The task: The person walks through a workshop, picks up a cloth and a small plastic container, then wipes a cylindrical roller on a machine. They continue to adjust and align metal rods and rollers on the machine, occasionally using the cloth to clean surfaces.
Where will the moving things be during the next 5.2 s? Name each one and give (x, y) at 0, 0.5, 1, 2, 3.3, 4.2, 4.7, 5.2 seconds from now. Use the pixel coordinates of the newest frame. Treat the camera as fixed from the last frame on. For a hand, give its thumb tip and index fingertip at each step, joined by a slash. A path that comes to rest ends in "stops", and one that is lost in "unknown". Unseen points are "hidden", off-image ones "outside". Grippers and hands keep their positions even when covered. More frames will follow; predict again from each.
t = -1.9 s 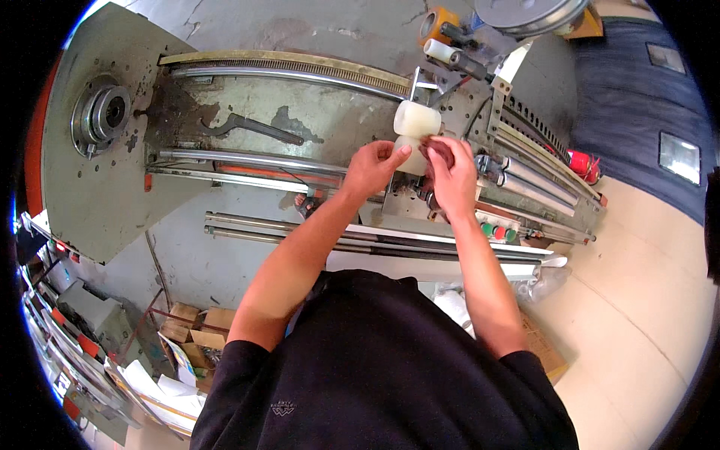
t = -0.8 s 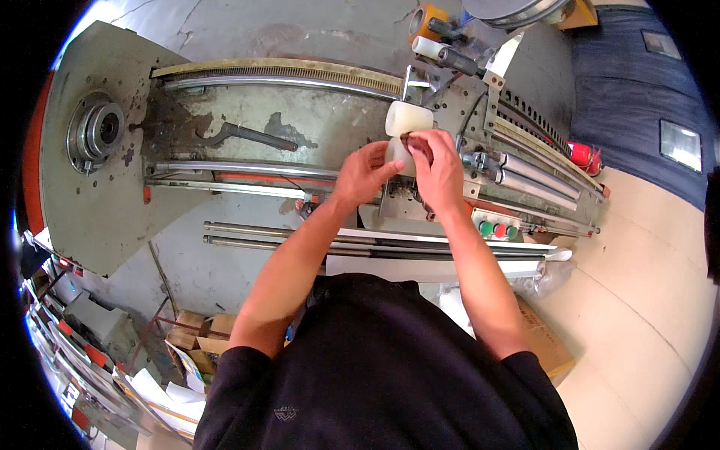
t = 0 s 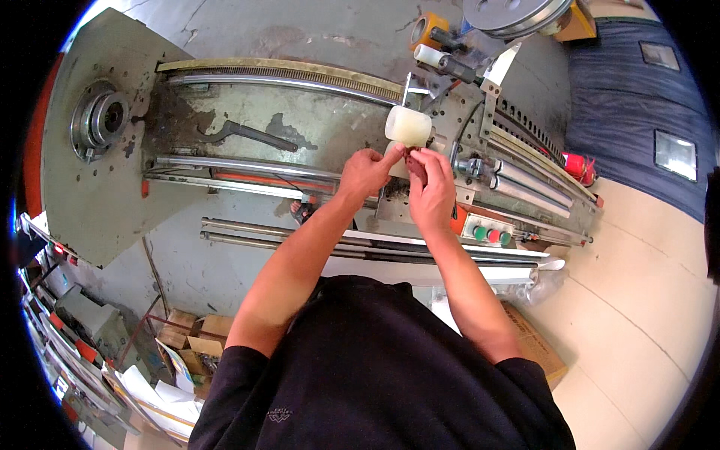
dark red cloth: (415, 164) (408, 178) (411, 170) (411, 158) (414, 153) (407, 159) (407, 157) (412, 152)
left hand: (401, 145)/(384, 168) (399, 148)/(383, 166) (396, 161)/(392, 150) (400, 176)/(387, 155) (397, 168)/(386, 162) (400, 177)/(389, 144) (403, 175)/(382, 146) (400, 176)/(380, 139)
right hand: (414, 167)/(416, 154) (407, 183)/(406, 174) (410, 173)/(409, 160) (411, 161)/(413, 145) stops

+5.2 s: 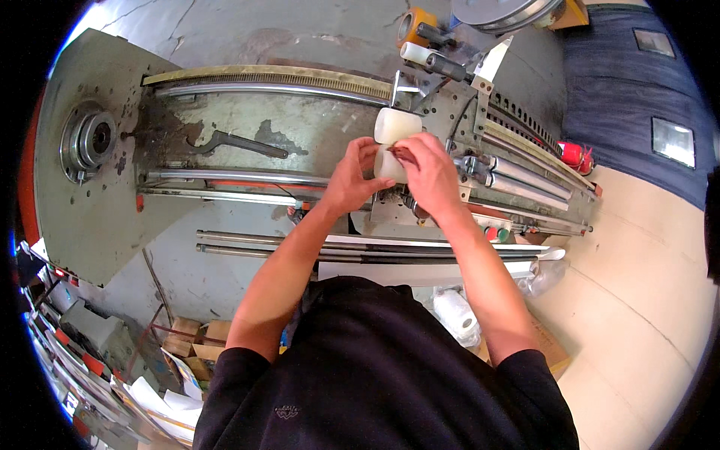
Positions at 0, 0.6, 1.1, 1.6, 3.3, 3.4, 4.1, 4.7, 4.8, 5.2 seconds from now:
dark red cloth: (404, 155) (424, 183) (408, 166) (411, 153) (406, 135) (405, 135) (399, 137) stops
left hand: (393, 180)/(372, 142) (394, 172)/(374, 154) (391, 180)/(379, 146) (393, 173)/(384, 150) (389, 113)/(377, 115) (384, 114)/(377, 115) (382, 121)/(380, 112) (382, 109)/(375, 134) (386, 114)/(382, 131) (383, 111)/(385, 121)
right hand: (404, 160)/(401, 150) (419, 185)/(420, 171) (409, 169)/(411, 157) (409, 153)/(410, 142) (405, 136)/(410, 123) (404, 139)/(408, 126) (399, 145)/(399, 131) stops

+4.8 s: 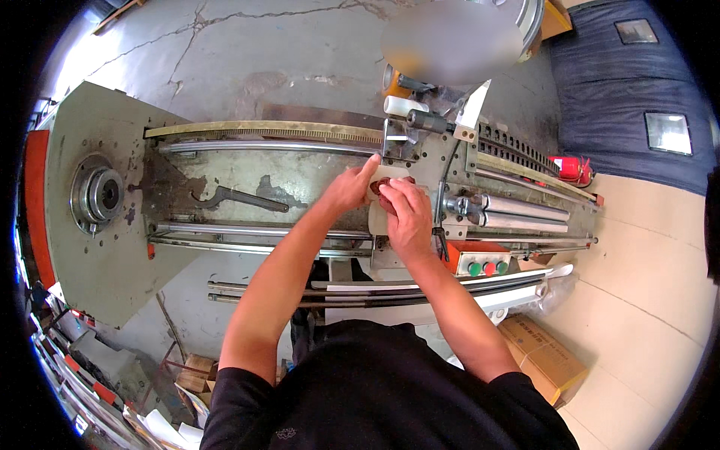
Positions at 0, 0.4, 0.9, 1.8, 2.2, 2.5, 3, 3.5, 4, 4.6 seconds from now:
dark red cloth: (382, 190) (383, 190) (398, 177) (393, 185) stops
left hand: (374, 165)/(373, 181) (372, 162)/(375, 170) (374, 181)/(371, 163) (379, 179)/(374, 154) (381, 183)/(375, 155) (379, 182)/(376, 159) (378, 183)/(372, 160) (380, 167)/(367, 170) (377, 176)/(364, 164) (372, 185)/(369, 164)
right hand: (387, 200)/(384, 187) (388, 201)/(385, 188) (401, 182)/(400, 164) (394, 194)/(396, 177) (394, 203)/(396, 184) stops

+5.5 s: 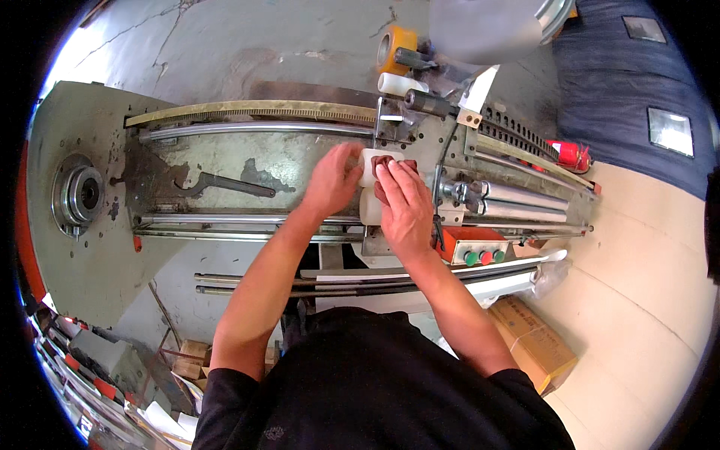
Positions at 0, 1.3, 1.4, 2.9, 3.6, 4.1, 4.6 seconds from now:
dark red cloth: (384, 171) (382, 169) (382, 168) (394, 153) (397, 210) (390, 194) (378, 192)
left hand: (361, 161)/(360, 156) (358, 175)/(350, 181) (359, 171)/(350, 177) (361, 156)/(360, 145) (354, 167)/(355, 171) (363, 196)/(357, 193) (365, 196)/(360, 207)
right hand: (385, 191)/(381, 166) (380, 194)/(374, 168) (380, 194)/(374, 168) (398, 165)/(402, 143) (400, 224)/(402, 205) (393, 210)/(393, 189) (380, 215)/(374, 197)

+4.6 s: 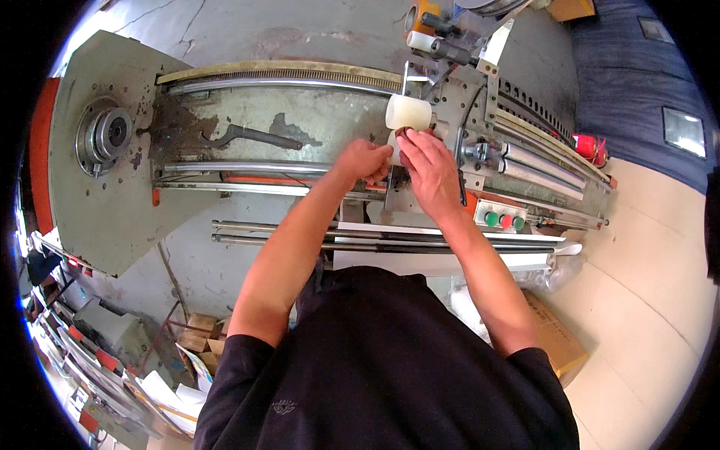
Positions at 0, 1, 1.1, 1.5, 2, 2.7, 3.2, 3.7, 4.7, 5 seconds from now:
dark red cloth: (404, 136) (399, 142) (400, 141) (399, 144) (400, 147) (343, 269) (363, 244) (458, 203) (421, 118) (420, 109)
left hand: (390, 150)/(384, 161) (391, 151)/(386, 164) (392, 143)/(383, 146) (393, 146)/(387, 156) (395, 133)/(400, 162) (274, 270)/(278, 272) (299, 317)/(298, 312) (335, 188)/(338, 172) (390, 102)/(395, 96) (393, 105)/(393, 106)
right hand: (405, 159)/(400, 139) (403, 161)/(397, 141) (402, 164)/(397, 143) (404, 165)/(396, 145) (405, 170)/(395, 149) (342, 268)/(328, 253) (365, 231)/(349, 218) (482, 193)/(471, 170) (420, 131)/(417, 108) (424, 121)/(418, 100)

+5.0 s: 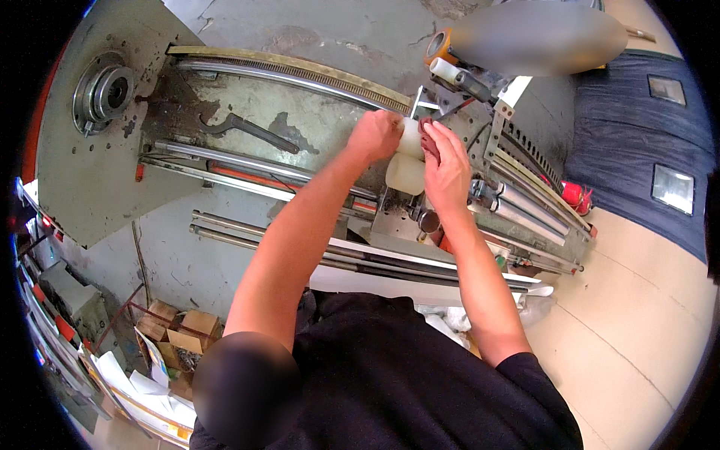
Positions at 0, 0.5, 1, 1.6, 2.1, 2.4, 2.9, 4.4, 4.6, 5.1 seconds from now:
dark red cloth: (429, 137) (435, 166) (425, 152) (430, 143) (443, 149) (427, 151) (401, 233) (446, 162) (437, 129) (431, 130)
white plastic roller: (412, 137) (416, 139) (413, 137) (412, 138) (417, 140) (417, 139) (408, 156) (415, 139) stops
left hand: (400, 128)/(399, 129) (395, 129)/(400, 120) (389, 144)/(382, 147) (391, 133)/(389, 132) (390, 131)/(391, 130) (392, 132)/(386, 134) (326, 180)/(330, 187) (396, 135)/(389, 131) (401, 126)/(403, 114) (398, 128)/(401, 117)
right hand: (430, 150)/(429, 128) (435, 172)/(435, 150) (427, 169)/(423, 149) (429, 154)/(430, 134) (438, 151)/(439, 132) (425, 167)/(423, 148) (427, 214)/(403, 194) (444, 161)/(443, 143) (436, 132)/(435, 115) (428, 140)/(427, 124)

